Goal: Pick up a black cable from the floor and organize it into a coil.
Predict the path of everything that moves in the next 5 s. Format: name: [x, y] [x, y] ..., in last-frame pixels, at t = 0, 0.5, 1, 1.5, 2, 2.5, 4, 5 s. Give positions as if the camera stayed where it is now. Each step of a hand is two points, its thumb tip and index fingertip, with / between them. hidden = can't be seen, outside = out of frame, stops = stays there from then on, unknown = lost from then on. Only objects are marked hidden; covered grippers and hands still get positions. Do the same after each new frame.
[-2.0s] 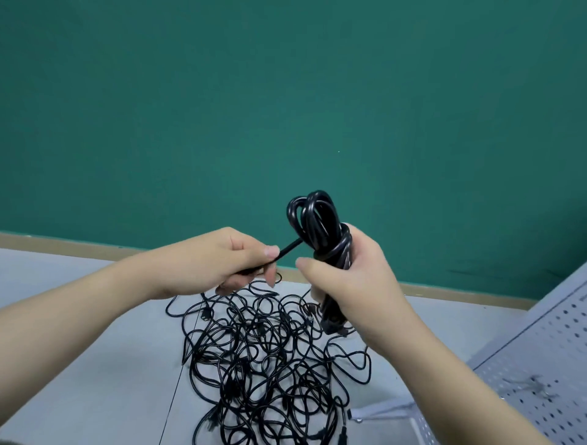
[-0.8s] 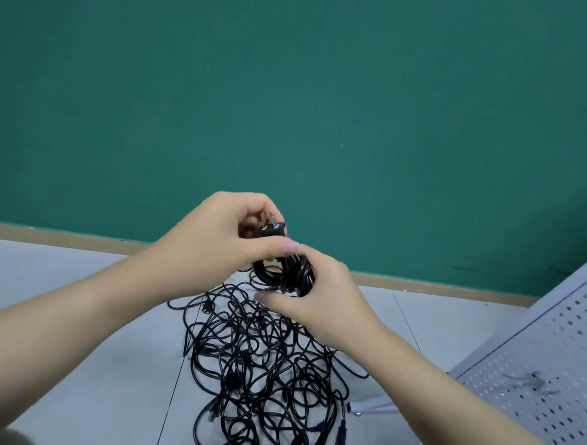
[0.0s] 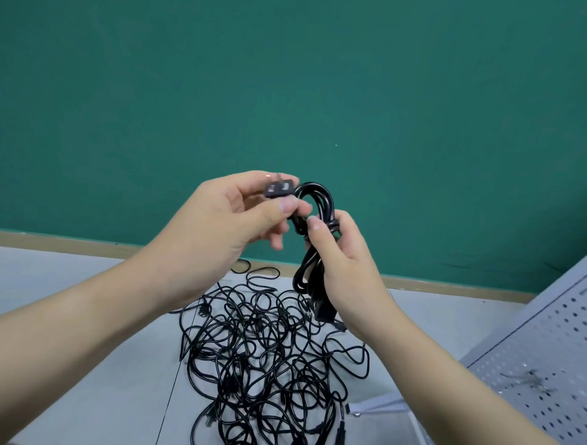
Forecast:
black power cable, tied bundle: [317, 240] [322, 243] [327, 240] [311, 248] [316, 251] [310, 260] [281, 242] [354, 272]
left hand: [288, 209]/[299, 195] [289, 207]/[309, 227] [303, 208]/[307, 239] [305, 223]/[279, 258] [294, 226]/[297, 226] [303, 239]/[298, 253] [271, 217]/[269, 233] [341, 232]/[338, 243]
right hand: [310, 217]/[304, 226] [306, 233]/[306, 221] [323, 225]/[320, 221] [287, 256]/[297, 240] [301, 246]/[301, 241] [293, 260]/[295, 257] [269, 237]/[274, 228] [337, 277]/[335, 266]

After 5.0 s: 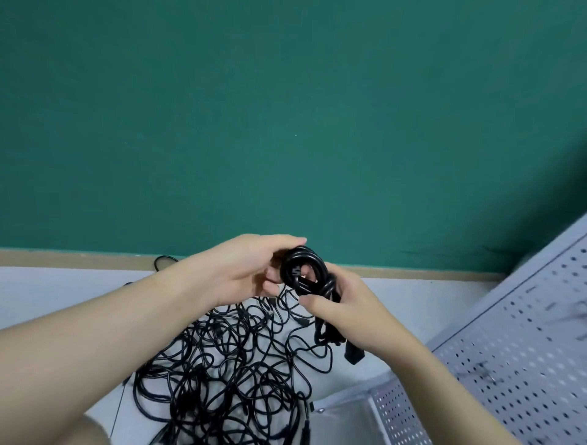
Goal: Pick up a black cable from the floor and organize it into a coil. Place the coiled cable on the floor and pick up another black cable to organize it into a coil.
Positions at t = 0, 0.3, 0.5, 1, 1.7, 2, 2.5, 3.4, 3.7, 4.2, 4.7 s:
black power cable, tied bundle: [319, 292] [337, 305] [347, 312] [362, 369] [359, 408] [352, 415] [340, 444] outside stops
black power cable: hidden hidden hidden hidden hidden hidden hidden [299, 426] [298, 425] [302, 378] [275, 204]
left hand: [305, 244]/[302, 258] [309, 244]/[312, 257] [327, 251]/[338, 276] [343, 332]/[347, 351] [331, 409]/[337, 409] [334, 417]/[344, 419] outside [287, 416]/[289, 414] [292, 416]/[295, 413] [299, 389]/[293, 434] [243, 198]/[238, 240]
right hand: [300, 297]/[299, 286] [318, 314]/[315, 302] [325, 306]/[321, 299] [346, 354]/[348, 352] [358, 406]/[356, 390] [351, 412]/[351, 394] [338, 440]/[341, 437] [306, 429]/[306, 438] [305, 431]/[301, 428] [326, 355]/[324, 356] [372, 225]/[357, 241]

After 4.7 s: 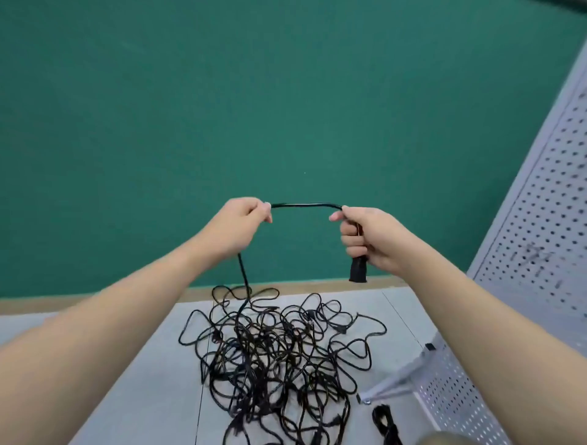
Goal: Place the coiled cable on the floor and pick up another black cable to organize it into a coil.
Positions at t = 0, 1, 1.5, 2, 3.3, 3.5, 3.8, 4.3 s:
black power cable: [284, 206] [232, 245] [246, 244] [285, 238] [276, 260] [271, 264] [270, 257] [303, 238]
left hand: [267, 205]/[268, 227] [220, 215]/[233, 225] [241, 258]/[216, 273] [271, 238]/[267, 269] [272, 229]/[255, 241] [266, 234]/[258, 245] [265, 226]/[241, 245] [250, 238]/[255, 255]
right hand: [343, 210]/[335, 220] [236, 291]/[231, 301] [279, 215]/[272, 232] [288, 226]/[260, 240] [270, 272]/[258, 273] [267, 274]/[249, 276] [250, 258]/[248, 275] [301, 235]/[289, 243]

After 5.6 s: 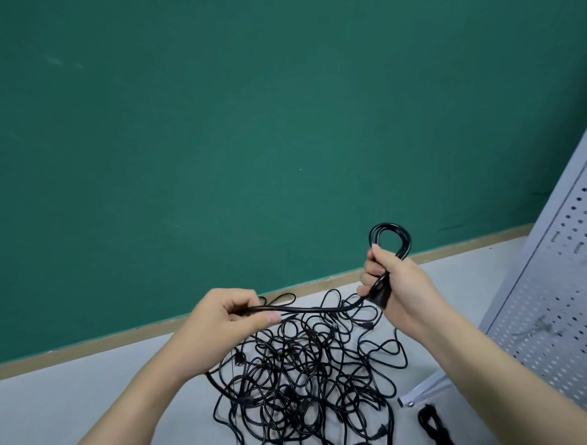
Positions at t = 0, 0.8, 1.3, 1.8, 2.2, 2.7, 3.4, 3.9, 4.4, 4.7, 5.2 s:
black power cable: [382, 271] [308, 322] [348, 275] [335, 279] [330, 291] [361, 269] [347, 280] [365, 274] [358, 272] [359, 270] [363, 266]
left hand: [283, 314]/[249, 329] [293, 297]/[261, 292] [256, 281]/[250, 308] [301, 307]/[300, 343] [320, 307]/[305, 349] [314, 308]/[310, 324] [323, 328]/[319, 357] [321, 325]/[309, 351] [308, 319]/[305, 353] [307, 313]/[302, 344] [315, 319]/[293, 346]
right hand: [370, 244]/[370, 256] [282, 339]/[286, 349] [334, 257]/[317, 272] [318, 272]/[306, 285] [300, 293]/[307, 307] [335, 256]/[332, 278] [319, 270]/[339, 287] [339, 256]/[353, 266] [331, 259]/[339, 264] [335, 252]/[340, 259] [336, 252]/[354, 262]

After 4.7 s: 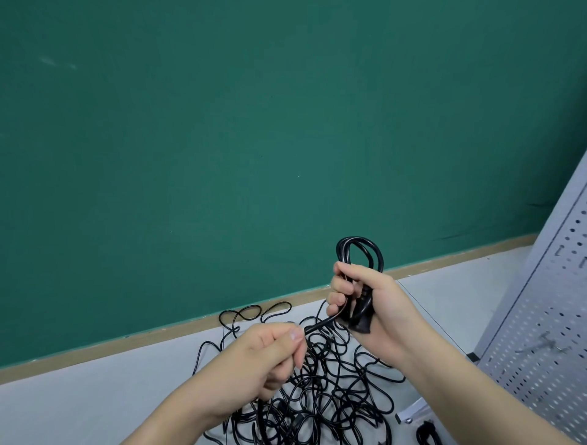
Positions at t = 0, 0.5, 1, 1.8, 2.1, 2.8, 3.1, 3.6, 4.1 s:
black power cable: [359, 284] [363, 279] [340, 291] [306, 351] [304, 348] [329, 308] [349, 297] [316, 315] [352, 286]
left hand: [303, 329]/[297, 364] [312, 336]/[288, 365] [283, 306]/[271, 318] [287, 313]/[280, 341] [295, 313]/[283, 338] [266, 290]/[254, 322] [262, 294]/[265, 318] [295, 319]/[294, 353] [309, 315]/[299, 370]
right hand: [333, 264]/[339, 271] [334, 264]/[354, 275] [303, 291]/[313, 297] [279, 362]/[276, 383] [282, 364]/[283, 372] [291, 299]/[310, 313] [328, 271]/[321, 284] [292, 302]/[283, 304] [329, 263]/[326, 274]

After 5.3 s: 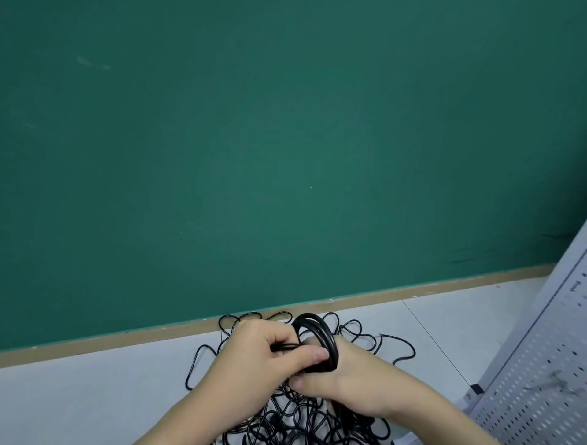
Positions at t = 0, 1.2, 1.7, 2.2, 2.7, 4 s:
black power cable: [326, 362] [337, 330] [337, 327] [365, 316] [358, 319] [299, 393]
left hand: [326, 355]/[288, 367] [302, 335]/[268, 372] [323, 351]/[292, 386] [323, 348]/[286, 372] [320, 372]/[309, 395] [308, 377]/[258, 370]
right hand: [287, 381]/[285, 376] [305, 315]/[295, 317] [302, 319]/[299, 310] [337, 294]/[338, 286] [324, 298]/[337, 306] [299, 418]/[268, 409]

